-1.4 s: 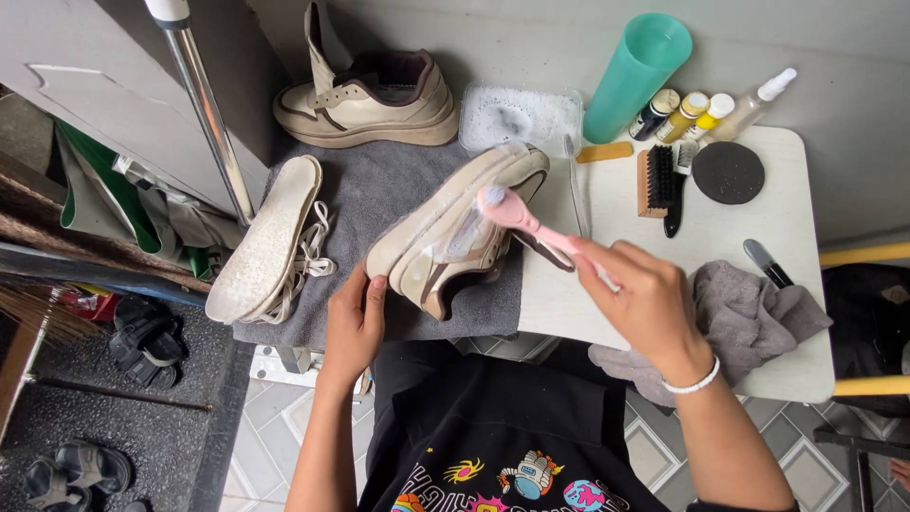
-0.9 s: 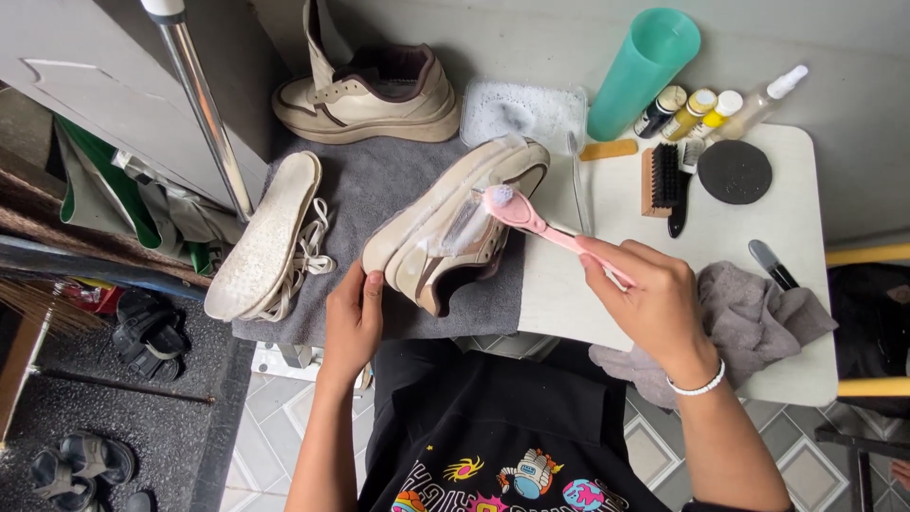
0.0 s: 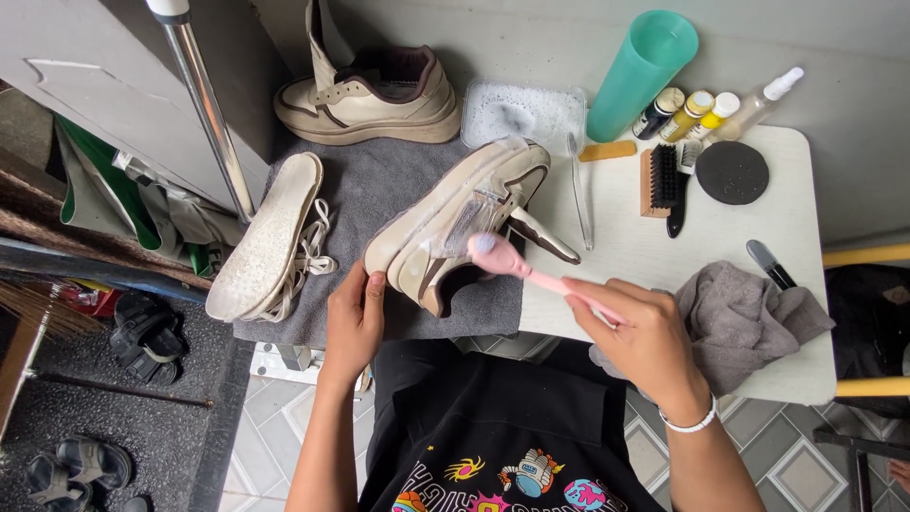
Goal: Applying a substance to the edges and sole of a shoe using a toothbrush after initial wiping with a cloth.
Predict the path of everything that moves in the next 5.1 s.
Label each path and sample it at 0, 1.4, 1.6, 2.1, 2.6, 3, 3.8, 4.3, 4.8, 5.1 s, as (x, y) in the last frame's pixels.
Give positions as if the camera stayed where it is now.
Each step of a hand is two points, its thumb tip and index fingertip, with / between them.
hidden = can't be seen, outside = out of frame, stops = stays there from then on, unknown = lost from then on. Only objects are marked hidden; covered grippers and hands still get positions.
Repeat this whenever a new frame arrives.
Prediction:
pink long-handled brush: (537, 277) (527, 237) (472, 273) (542, 217) (553, 217) (547, 232) (553, 250) (555, 258) (560, 259) (564, 228)
beige sneaker with brown trim: (456, 228) (465, 240) stops
left hand: (374, 271)/(387, 258) (391, 290)/(394, 259) stops
right hand: (585, 289)/(564, 271) (546, 290)/(542, 266) (519, 310)/(508, 286) (560, 260)/(553, 241) (577, 256)/(569, 235) (579, 260)/(570, 238) (581, 275)/(577, 257) (584, 283)/(580, 265) (588, 281)/(584, 263) (591, 255)/(586, 237)

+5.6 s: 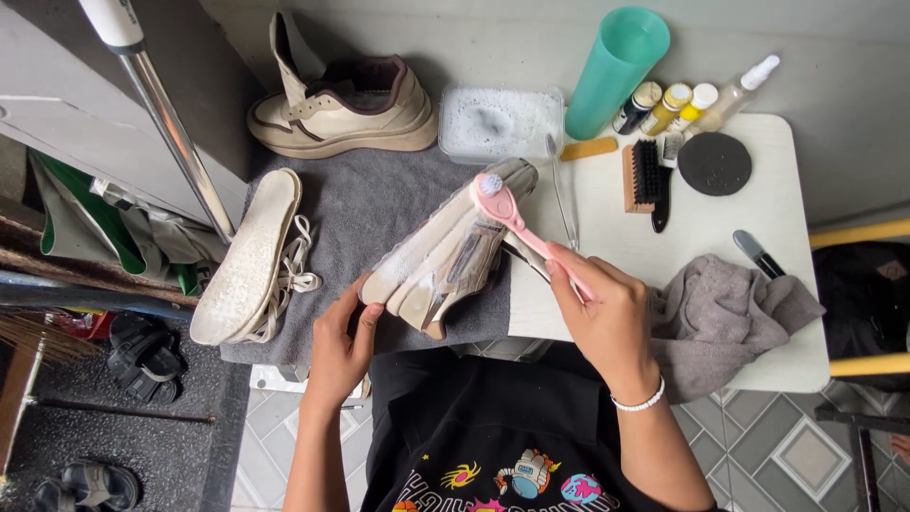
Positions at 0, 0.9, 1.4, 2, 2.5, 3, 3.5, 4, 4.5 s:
pink long-handled brush: (528, 236) (468, 288) (500, 261) (465, 331) (467, 337) (459, 335) (455, 317) (415, 308) (432, 316)
right hand: (565, 260)/(557, 240) (507, 320)/(498, 294) (522, 313)/(515, 286) (511, 357)/(500, 332) (517, 365)/(504, 339) (510, 358)/(496, 332) (513, 341)/(488, 323) (475, 336)/(449, 317) (476, 345)/(462, 323)

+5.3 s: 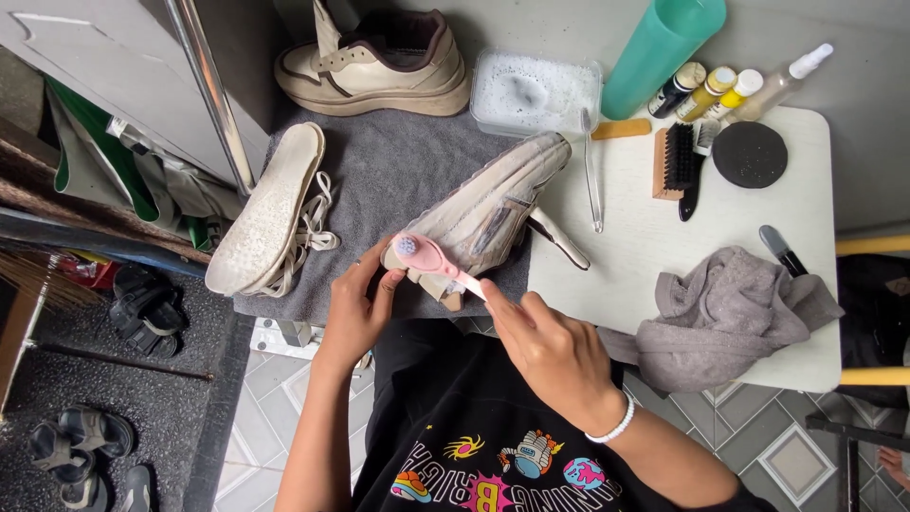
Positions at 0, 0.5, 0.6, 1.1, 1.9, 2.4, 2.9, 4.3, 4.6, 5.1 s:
pink long-handled brush: (454, 272) (459, 255) (472, 262) (479, 242) (506, 234) (531, 244) (549, 199) (577, 190) stops
right hand: (500, 310)/(486, 284) (501, 298)/(492, 269) (512, 305)/(504, 276) (518, 283)/(507, 260) (541, 279)/(538, 252) (562, 283)/(563, 257) (586, 235)/(572, 211) (598, 220)/(591, 196) (598, 227)/(597, 199) (596, 228)/(594, 197)

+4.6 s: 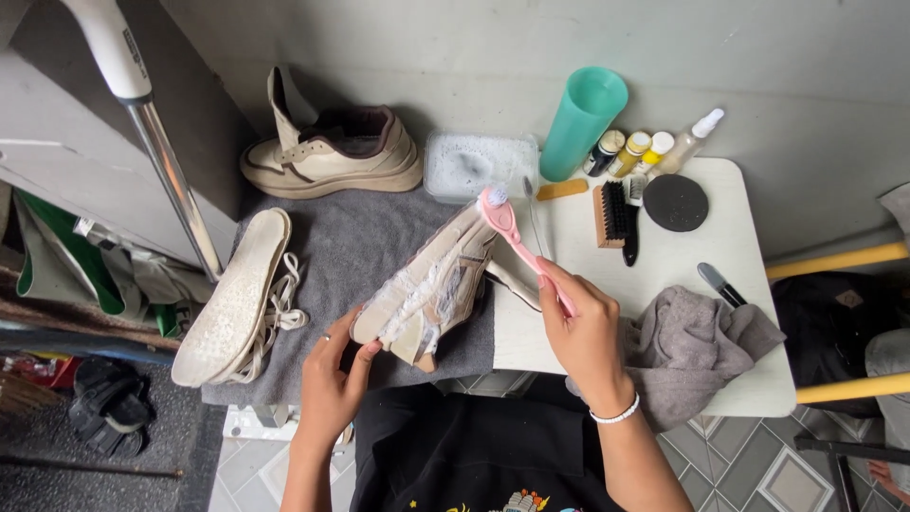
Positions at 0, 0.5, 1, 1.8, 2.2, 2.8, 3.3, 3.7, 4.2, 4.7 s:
pink long-handled brush: (523, 252) (522, 252) (521, 248) (518, 250) (511, 261) (507, 268) (516, 269) (524, 263) (529, 255) (494, 283)
left hand: (375, 343)/(365, 308) (370, 343)/(360, 309) (370, 342)/(358, 308) (370, 343)/(360, 307) (372, 342)/(362, 306) (372, 341)/(361, 304) (372, 337)/(360, 298) (374, 344)/(360, 300) (375, 343)/(364, 305) (359, 329)/(366, 308)
right hand: (546, 283)/(541, 258) (545, 284)/(539, 256) (544, 284)/(539, 254) (542, 282)/(537, 255) (534, 292)/(528, 266) (532, 301)/(528, 273) (540, 297)/(535, 269) (549, 292)/(544, 265) (550, 282)/(545, 258) (521, 312)/(512, 288)

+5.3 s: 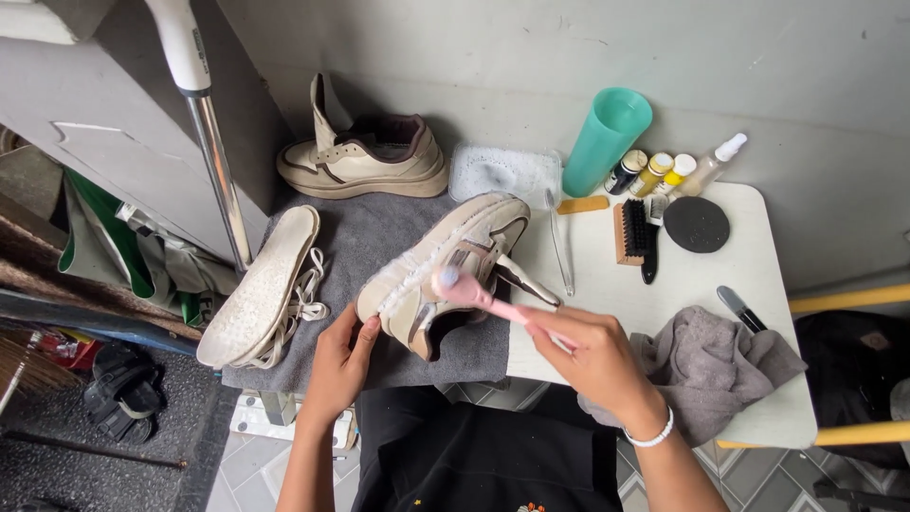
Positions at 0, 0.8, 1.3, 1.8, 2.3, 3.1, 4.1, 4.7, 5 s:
pink long-handled brush: (498, 306) (529, 263) (546, 252) (561, 242) (548, 248) (543, 259) (544, 261) (550, 253) (525, 272)
left hand: (373, 311)/(383, 311) (383, 320)/(383, 300) (386, 328)/(386, 300) stops
right hand: (539, 313)/(521, 302) (562, 291)/(549, 275) (561, 287)/(558, 261) (578, 276)/(574, 255) (569, 283)/(565, 260) (561, 292)/(554, 271) (561, 290)/(559, 269) (563, 286)/(562, 264) (547, 303)/(544, 279)

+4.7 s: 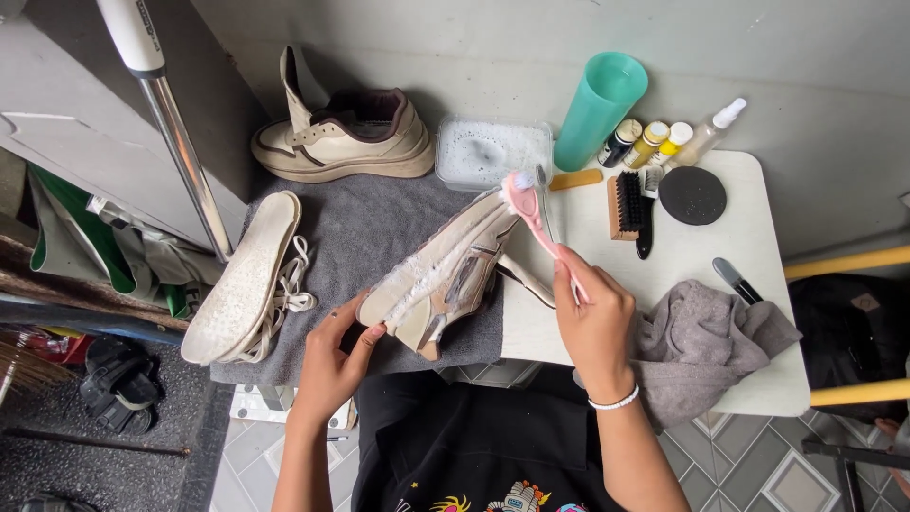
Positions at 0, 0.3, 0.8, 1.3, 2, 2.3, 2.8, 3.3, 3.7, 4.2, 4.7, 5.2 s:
pink long-handled brush: (543, 238) (518, 258) (535, 245) (544, 238) (539, 252) (543, 249) (547, 239) (477, 281) (502, 267) (516, 262) (464, 305) (534, 244)
beige sneaker with brown trim: (442, 274) (442, 275) (435, 268) (433, 262) (431, 258) (431, 258) (436, 265) (444, 270) stops
left hand: (380, 325)/(375, 290) (379, 325)/(376, 292) (376, 314)/(367, 285) (370, 310)/(372, 291) (370, 301)/(377, 301) (370, 302)/(377, 301) (377, 309)/(376, 292) (382, 317)/(371, 286) stops
right hand: (558, 272)/(556, 249) (541, 290)/(538, 265) (554, 276)/(548, 255) (559, 272)/(552, 252) (559, 284)/(553, 265) (561, 282)/(554, 265) (564, 273)/(557, 254) (518, 299)/(506, 284) (530, 293)/(520, 275) (536, 298)/(526, 278) (507, 323)/(493, 309) (551, 279)/(544, 260)

